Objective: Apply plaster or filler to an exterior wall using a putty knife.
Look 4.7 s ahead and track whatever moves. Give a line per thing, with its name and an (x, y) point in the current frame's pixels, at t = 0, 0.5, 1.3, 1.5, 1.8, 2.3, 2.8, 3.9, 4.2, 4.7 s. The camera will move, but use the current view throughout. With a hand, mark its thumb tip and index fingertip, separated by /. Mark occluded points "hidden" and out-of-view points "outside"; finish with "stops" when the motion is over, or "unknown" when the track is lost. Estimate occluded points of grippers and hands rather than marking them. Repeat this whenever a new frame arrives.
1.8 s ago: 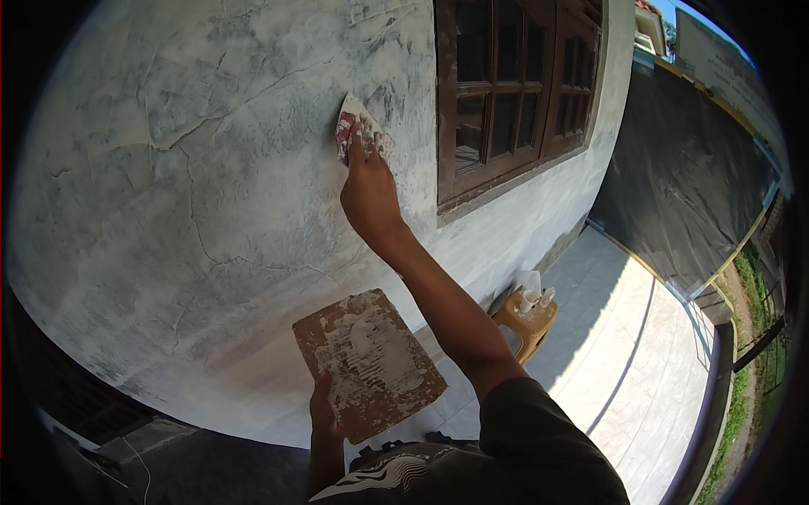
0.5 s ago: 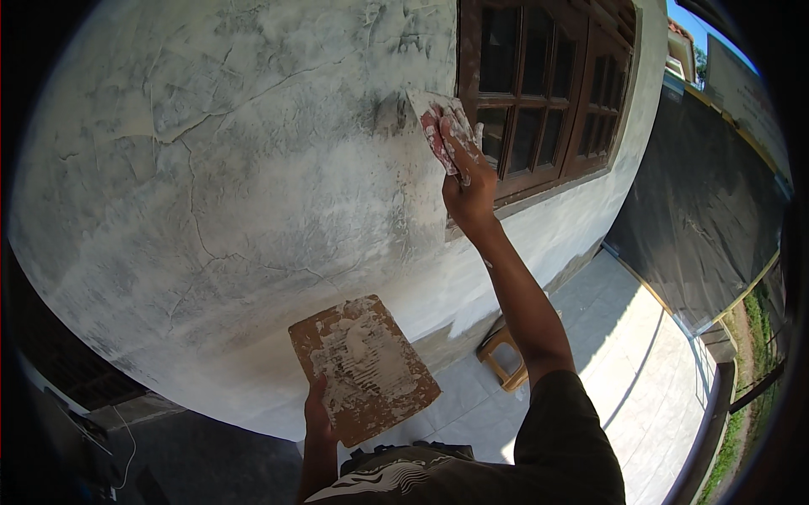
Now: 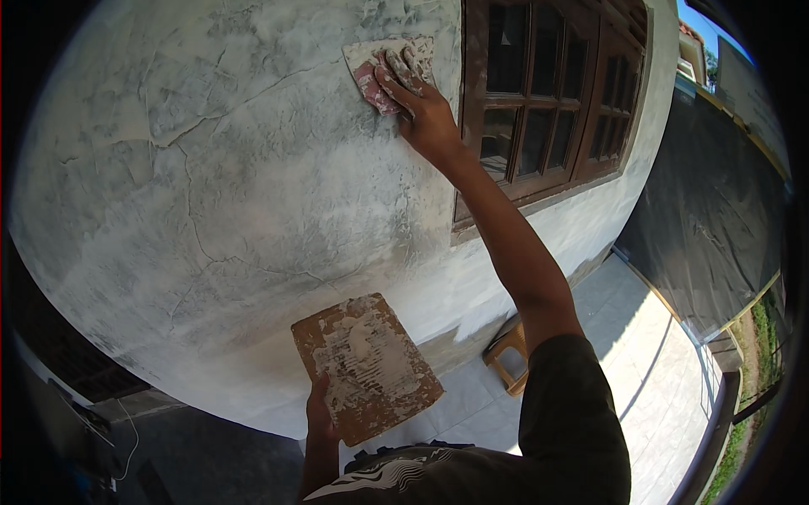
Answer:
red plaster-smeared putty knife: (388, 71) (382, 139) (394, 54) (390, 80) (371, 125) (401, 135) (396, 77) (407, 93) (378, 116) (436, 55)
brown rectangular board with plaster: (367, 367) (369, 368) (366, 367) (365, 366) (366, 367) (366, 369) (341, 378) (355, 374) stops
right hand: (406, 113)/(381, 74) (404, 177)/(376, 149) (392, 98)/(379, 57) (390, 124)/(374, 83) (378, 168)/(358, 126) (410, 181)/(413, 129) (375, 114)/(397, 74) (380, 117)/(410, 84) (356, 158)/(378, 114) (412, 82)/(438, 54)

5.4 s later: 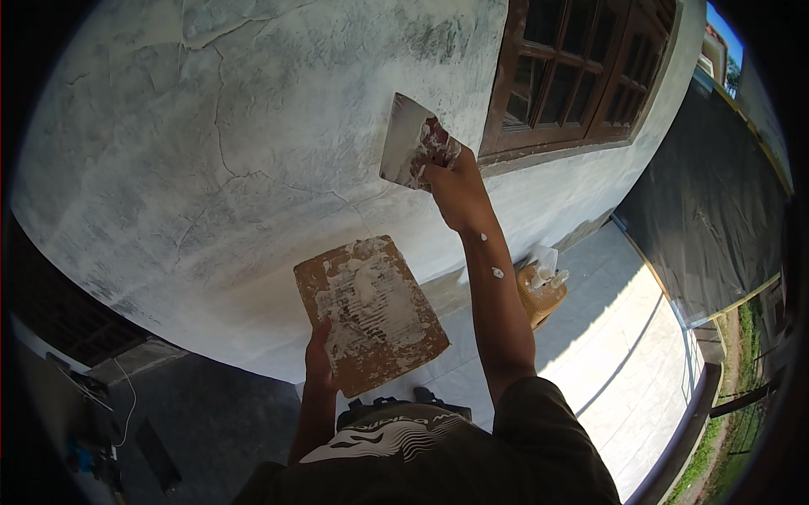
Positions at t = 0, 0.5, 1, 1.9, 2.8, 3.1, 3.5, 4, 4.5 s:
red plaster-smeared putty knife: (416, 144) (414, 271) (425, 291) (411, 295) (466, 125) (463, 17) (428, 39) (479, 5) (437, 41)
right hand: (425, 168)/(415, 135) (436, 265)/(419, 242) (440, 279)/(433, 258) (427, 289)/(414, 266) (480, 141)/(479, 121) (450, 52)/(473, 24) (415, 75)/(433, 36) (473, 47)/(491, 6) (428, 81)/(445, 33)

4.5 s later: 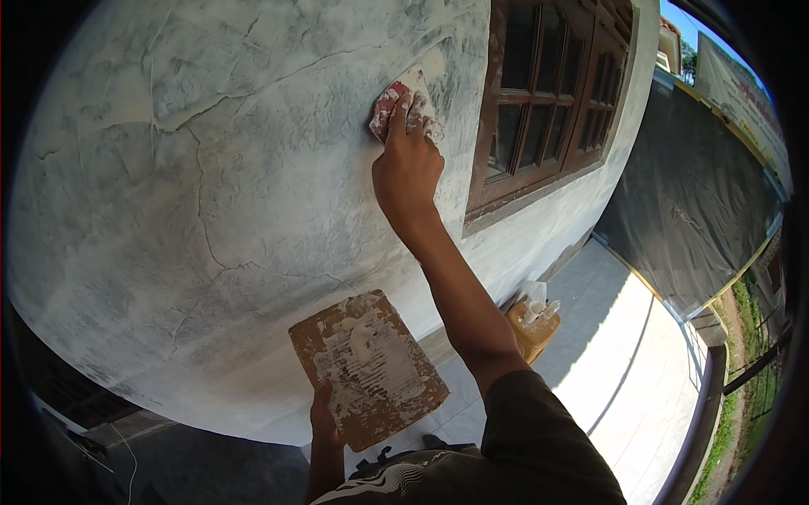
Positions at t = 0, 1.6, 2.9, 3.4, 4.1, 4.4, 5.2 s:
red plaster-smeared putty knife: (404, 109) (429, 71) (400, 122) (432, 58) (426, 133) (425, 89) (383, 303)
right hand: (400, 149)/(411, 100) (432, 105)/(424, 60) (390, 164)/(407, 115) (408, 95)/(442, 45) (413, 178)/(444, 117) (392, 121)/(440, 76) (421, 297)/(392, 270)

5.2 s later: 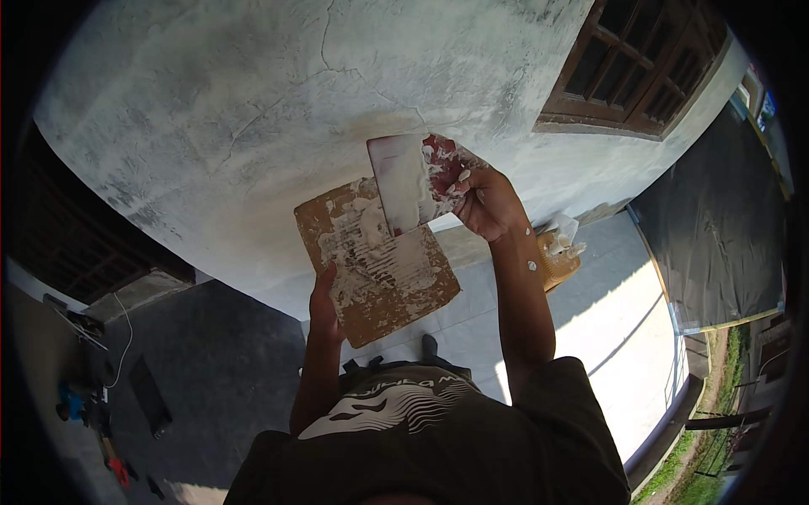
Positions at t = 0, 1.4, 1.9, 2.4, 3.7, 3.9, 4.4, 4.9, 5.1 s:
red plaster-smeared putty knife: (415, 181) (418, 241) (423, 242) (452, 236) (577, 14) (531, 1) (452, 18) outside outside
right hand: (459, 184)/(433, 148) (435, 227)/(430, 210) (443, 231)/(431, 215) (466, 238)/(453, 214) (545, 38)/(574, 20) (505, 21)/(534, 3) (453, 70)/(483, 22) (463, 1)/outside (433, 39)/outside

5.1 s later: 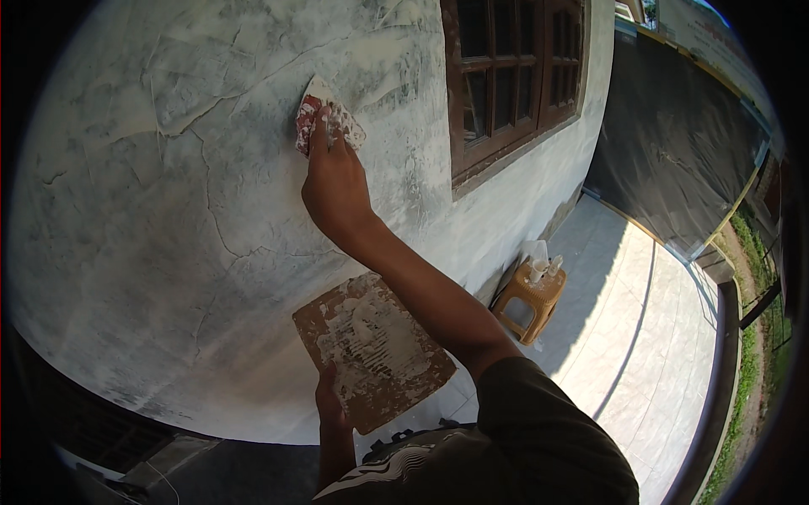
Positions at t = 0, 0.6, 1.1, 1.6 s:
red plaster-smeared putty knife: (327, 117) (396, 79) (354, 110) (370, 275)
right hand: (332, 159)/(335, 108) (375, 106)/(401, 71) (335, 156)/(351, 111) (399, 273)/(369, 253)

